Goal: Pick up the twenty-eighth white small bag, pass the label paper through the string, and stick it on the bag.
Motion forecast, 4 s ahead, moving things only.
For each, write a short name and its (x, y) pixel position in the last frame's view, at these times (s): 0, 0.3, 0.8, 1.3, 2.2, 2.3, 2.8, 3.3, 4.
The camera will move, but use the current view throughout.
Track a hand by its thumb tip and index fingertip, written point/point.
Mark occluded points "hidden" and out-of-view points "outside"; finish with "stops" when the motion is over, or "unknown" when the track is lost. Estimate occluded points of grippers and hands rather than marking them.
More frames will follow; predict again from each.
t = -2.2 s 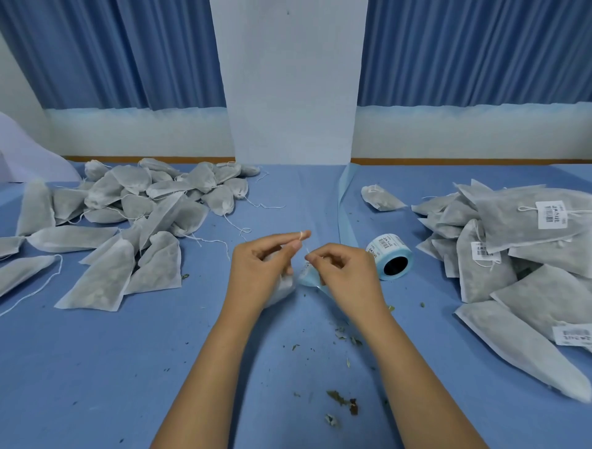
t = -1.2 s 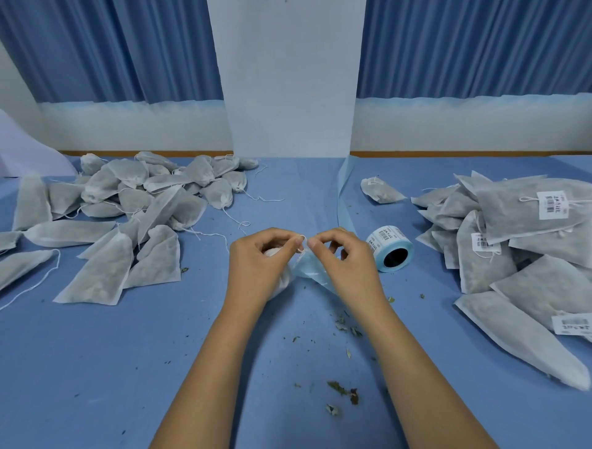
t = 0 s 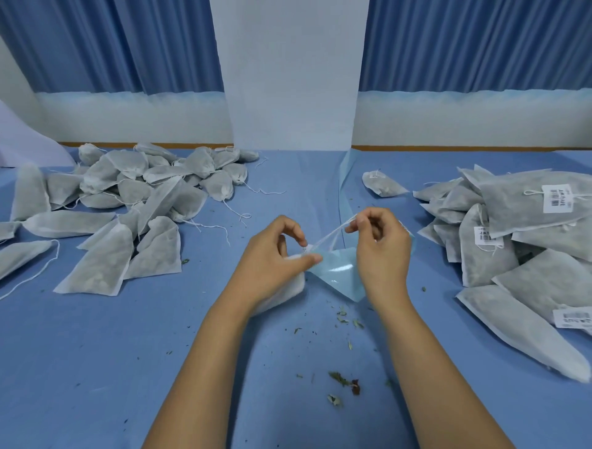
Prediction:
small white drawstring bag: (287, 287) (294, 283) (281, 263) (290, 228) (297, 234) (303, 235) (305, 235) (288, 235) (301, 240)
white barcode label: hidden hidden hidden hidden (312, 258) (311, 259) (301, 243) (289, 223) (326, 217)
left hand: (317, 255)/(304, 245) (296, 244)/(296, 251) (278, 225)/(274, 229) (293, 225)/(269, 198) (317, 258)/(310, 245) (323, 267)/(315, 251) (303, 250)/(312, 256) (280, 220)/(292, 234) (302, 239)/(306, 216)
right hand: (363, 217)/(356, 220) (348, 213)/(344, 215) (305, 231)/(305, 235) (294, 250)/(291, 252) (341, 259)/(320, 253) (339, 254)/(319, 250) (329, 253)/(313, 250) (319, 228)/(322, 232) (340, 220)/(339, 221)

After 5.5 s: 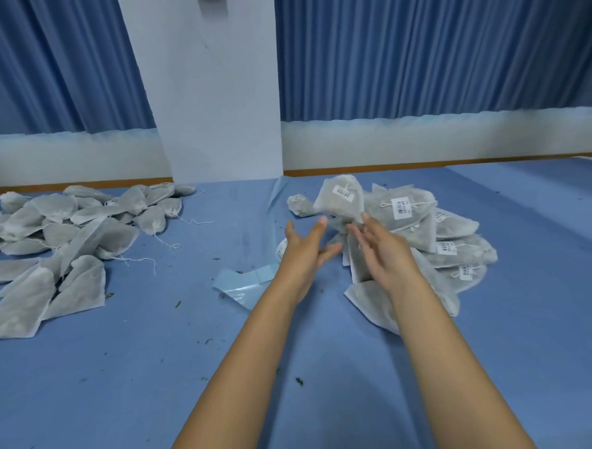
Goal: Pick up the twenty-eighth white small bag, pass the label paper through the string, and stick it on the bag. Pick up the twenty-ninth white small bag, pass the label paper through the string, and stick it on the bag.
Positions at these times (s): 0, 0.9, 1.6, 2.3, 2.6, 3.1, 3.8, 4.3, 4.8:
small white drawstring bag: (339, 198) (298, 220) stops
small white drawstring bag: (81, 287) (81, 287) (218, 245) (233, 267) (194, 275) (202, 304) (210, 297) (211, 299) (215, 302)
left hand: (324, 220)/(297, 219) (140, 275)/(113, 262) (180, 255)/(193, 245) (221, 252)/(226, 259) (204, 259)/(204, 266) (202, 254)/(206, 250) (214, 256)/(215, 255) (215, 258)/(217, 260) (220, 255)/(221, 257)
right hand: (359, 218)/(354, 219) (185, 295)/(168, 298) (226, 255)/(212, 228) (238, 252)/(228, 260) (247, 246)/(238, 249) (220, 270)/(215, 272) (225, 262)/(219, 266) (221, 258)/(220, 266) (223, 255)/(227, 259)

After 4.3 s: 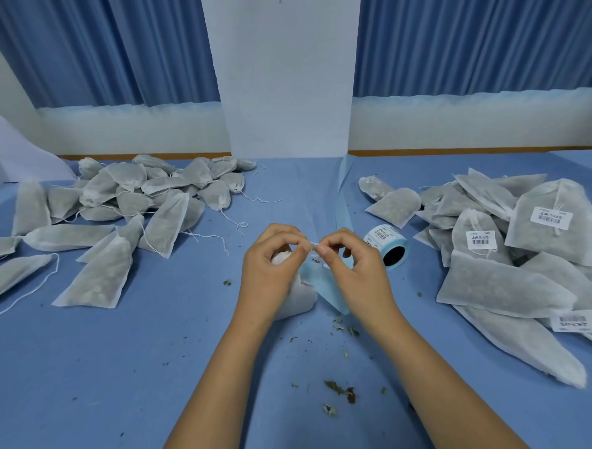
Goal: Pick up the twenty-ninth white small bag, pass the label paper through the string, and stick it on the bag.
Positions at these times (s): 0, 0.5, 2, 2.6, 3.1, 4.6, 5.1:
small white drawstring bag: (296, 292) (301, 296) (291, 256) (266, 251) (297, 248) (304, 280) (317, 294)
white barcode label: hidden hidden hidden hidden (322, 260) (348, 238) (313, 264)
left hand: (308, 245)/(315, 249) (314, 243)/(321, 246) (284, 239)/(271, 220) (260, 250)/(279, 249) (317, 270)/(316, 263) (305, 252)/(315, 244) (325, 285)/(328, 249)
right hand: (316, 246)/(317, 256) (320, 244)/(325, 249) (305, 256)/(305, 264) (335, 279)/(341, 289) (329, 271)/(317, 278) (352, 231)/(351, 235) (322, 262)/(322, 256)

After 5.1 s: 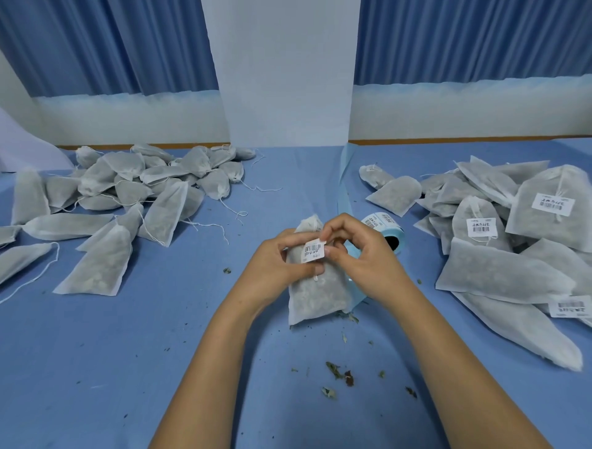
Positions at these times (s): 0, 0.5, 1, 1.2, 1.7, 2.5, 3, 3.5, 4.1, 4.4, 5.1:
small white drawstring bag: (316, 280) (309, 268) (312, 271) (311, 272) (307, 276) (310, 281) (312, 284) (311, 284) (316, 291) (316, 291) (307, 277)
white barcode label: (313, 251) (309, 248) (312, 248) (311, 249) (303, 256) (303, 250) (314, 244) (349, 209) (321, 257) (315, 262) (329, 250)
left hand: (325, 271)/(328, 235) (310, 249)/(317, 224) (319, 250)/(321, 225) (295, 229)/(318, 226) (309, 234)/(314, 241) (311, 267)/(311, 239) (311, 281)/(323, 248) (310, 282)/(320, 245) (319, 285)/(328, 250) (321, 286)/(328, 248) (308, 274)/(315, 232)
right hand: (322, 249)/(322, 243) (336, 242)/(331, 235) (319, 247)/(325, 244) (320, 247)/(325, 247) (315, 251)/(318, 251) (311, 263)/(311, 249) (326, 239)/(326, 246) (362, 216)/(355, 214) (316, 258)/(310, 213) (311, 263)/(305, 218) (329, 249)/(336, 219)

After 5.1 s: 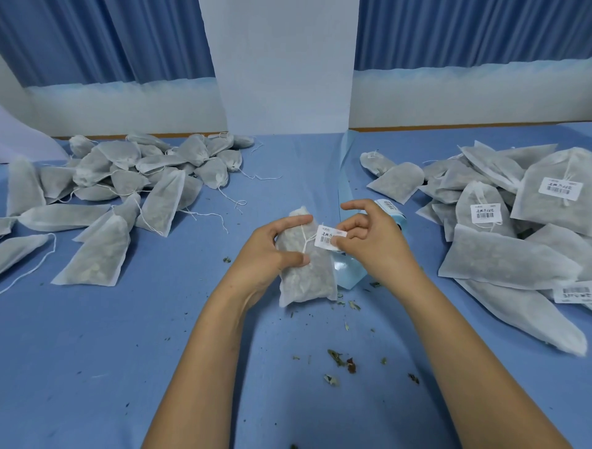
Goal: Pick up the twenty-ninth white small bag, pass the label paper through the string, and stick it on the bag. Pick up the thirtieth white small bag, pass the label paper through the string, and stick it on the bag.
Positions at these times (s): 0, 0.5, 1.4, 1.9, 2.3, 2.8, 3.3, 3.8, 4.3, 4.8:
small white drawstring bag: (307, 266) (313, 272) (376, 240) (395, 193) (410, 155) stops
small white drawstring bag: (162, 202) (162, 202) (162, 202) (162, 202) (162, 202) (162, 202) (176, 184) (295, 227) (295, 230) (268, 278)
white barcode label: (330, 238) (313, 245) (398, 218) hidden hidden hidden hidden hidden hidden hidden
left hand: (309, 263)/(315, 220) (318, 267)/(324, 220) (391, 212)/(381, 232) (420, 182)/(438, 192) (287, 199)/(310, 189) (190, 215)/(138, 199) (211, 211)/(192, 209) (307, 237)/(318, 218) (289, 230)/(313, 216) (303, 226)/(309, 236)
right hand: (330, 237)/(337, 206) (310, 242)/(319, 214) (413, 220)/(412, 227) (417, 211)/(409, 205) (278, 225)/(270, 216) (254, 264)/(249, 263) (258, 254)/(251, 247) (319, 235)/(322, 221) (336, 218)/(332, 222) (359, 201)/(354, 202)

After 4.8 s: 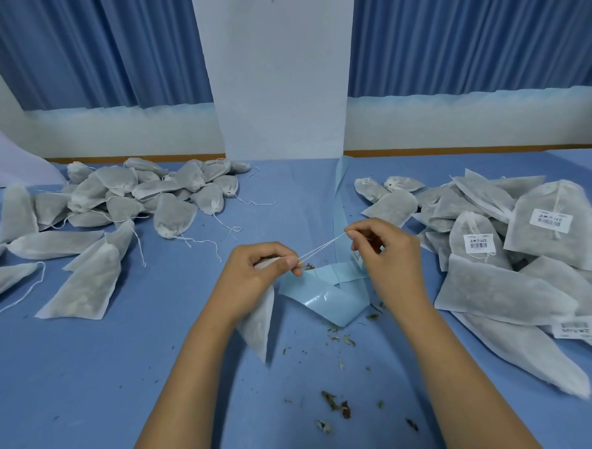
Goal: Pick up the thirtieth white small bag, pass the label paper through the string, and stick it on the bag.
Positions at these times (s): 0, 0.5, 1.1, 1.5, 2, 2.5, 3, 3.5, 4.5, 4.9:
small white drawstring bag: (259, 315) (265, 320) (278, 313) (272, 342) (289, 316) (289, 313) (282, 326) (281, 324) (292, 291) (299, 276)
left hand: (296, 259)/(302, 270) (307, 269)/(312, 268) (302, 249)/(303, 257) (312, 287)/(317, 286) (312, 257)/(313, 259) (303, 251)/(306, 254) (314, 260)/(310, 272) (306, 256)/(313, 268) (276, 246)/(270, 265) (285, 238)/(274, 235)
right hand: (352, 234)/(347, 234) (319, 255)/(315, 262) (304, 267)/(299, 268) (316, 252)/(311, 255) (316, 258)/(312, 263) (307, 256)/(311, 258) (316, 251)/(318, 260) (315, 251)/(314, 258) (293, 271)/(294, 273) (304, 267)/(303, 267)

